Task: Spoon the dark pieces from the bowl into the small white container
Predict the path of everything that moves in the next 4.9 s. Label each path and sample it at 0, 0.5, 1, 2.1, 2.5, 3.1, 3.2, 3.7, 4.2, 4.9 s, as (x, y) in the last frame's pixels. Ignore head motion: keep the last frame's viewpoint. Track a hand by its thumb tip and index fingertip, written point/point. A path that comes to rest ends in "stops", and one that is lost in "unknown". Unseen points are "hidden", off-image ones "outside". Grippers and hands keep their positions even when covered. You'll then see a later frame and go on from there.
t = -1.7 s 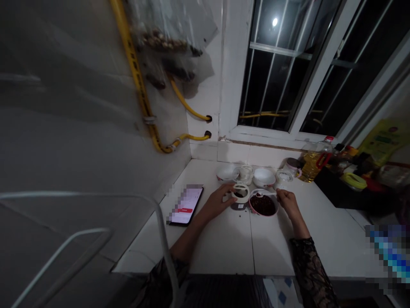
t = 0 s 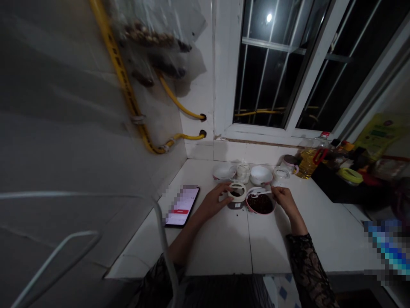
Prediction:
small white plastic spoon: (261, 192) (243, 191) (257, 199) (261, 189) (245, 191) (257, 198) (258, 198) (261, 196) (258, 188) (263, 191)
right hand: (269, 185)/(275, 197) (252, 186)/(256, 197) (262, 191)/(265, 201) (270, 181)/(274, 195) (255, 188)/(256, 198) (261, 190)/(264, 201) (263, 188)/(270, 201) (268, 186)/(274, 199) (269, 180)/(272, 195) (270, 186)/(271, 196)

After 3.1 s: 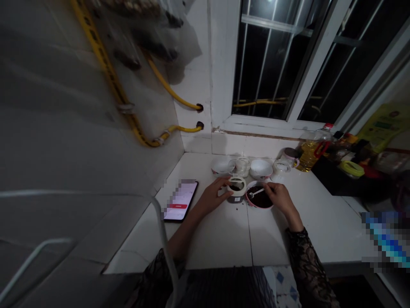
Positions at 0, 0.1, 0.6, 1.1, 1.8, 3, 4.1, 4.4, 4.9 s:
small white plastic spoon: (257, 192) (258, 192) (262, 190) (259, 182) (264, 186) (260, 182) (269, 193) (261, 196) (264, 191)
right hand: (262, 184)/(265, 195) (264, 182)/(270, 195) (268, 180)/(275, 193) (270, 174)/(273, 189) (270, 180)/(271, 190) (270, 175)/(273, 189) (274, 183)/(284, 195) (264, 187)/(270, 199) (270, 182)/(278, 195)

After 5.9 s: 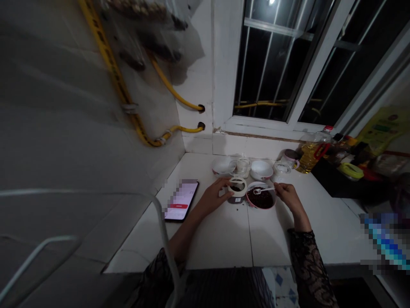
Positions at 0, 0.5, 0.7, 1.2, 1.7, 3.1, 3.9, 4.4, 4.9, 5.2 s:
small white plastic spoon: (264, 190) (244, 187) (256, 182) (258, 194) (263, 189) (245, 186) (259, 194) (263, 190) stops
right hand: (272, 181)/(278, 194) (252, 183)/(254, 192) (266, 179)/(265, 189) (262, 186)/(261, 195) (271, 181)/(277, 194) (255, 182)/(258, 193) (265, 185)/(271, 197) (270, 181)/(276, 194) stops

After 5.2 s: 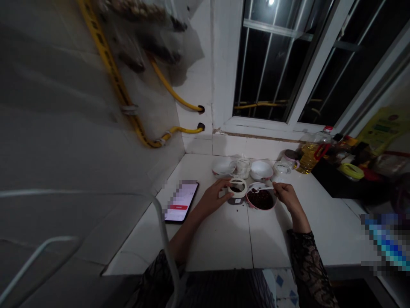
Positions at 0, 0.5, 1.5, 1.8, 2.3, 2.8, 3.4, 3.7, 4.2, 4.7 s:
small white plastic spoon: (263, 188) (243, 188) (257, 195) (260, 195) (263, 192) (261, 198) (263, 192) (264, 189) (244, 189) (258, 182)
right hand: (270, 180)/(276, 193) (251, 188)/(251, 193) (263, 187)/(262, 194) (266, 187)/(270, 199) (271, 183)/(277, 196) (266, 188)/(274, 200) (270, 183)/(277, 195) (270, 182)/(277, 194) (252, 188)/(252, 194) (271, 180)/(271, 192)

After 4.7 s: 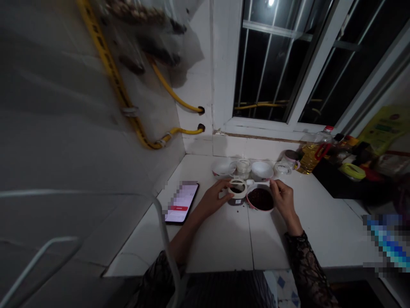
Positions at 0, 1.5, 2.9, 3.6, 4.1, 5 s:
small white plastic spoon: (258, 182) (263, 191) (243, 189) (263, 190) (260, 197) (263, 192)
right hand: (271, 180)/(271, 193) (272, 184)/(276, 196) (251, 192)/(251, 195) (269, 185)/(271, 196) (266, 189)/(270, 201) (270, 185)/(276, 197)

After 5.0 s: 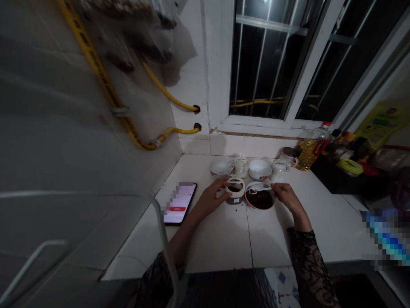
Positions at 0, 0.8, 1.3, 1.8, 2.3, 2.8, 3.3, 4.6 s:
small white plastic spoon: (261, 190) (252, 182) (242, 188) (262, 185) (260, 196) (261, 192) (262, 192) (252, 181)
right hand: (268, 183)/(275, 194) (262, 177)/(265, 191) (252, 188)/(250, 191) (269, 181)/(274, 193) (263, 191)/(271, 201) (268, 186)/(275, 196) (269, 187)/(276, 195) (263, 178)/(264, 191)

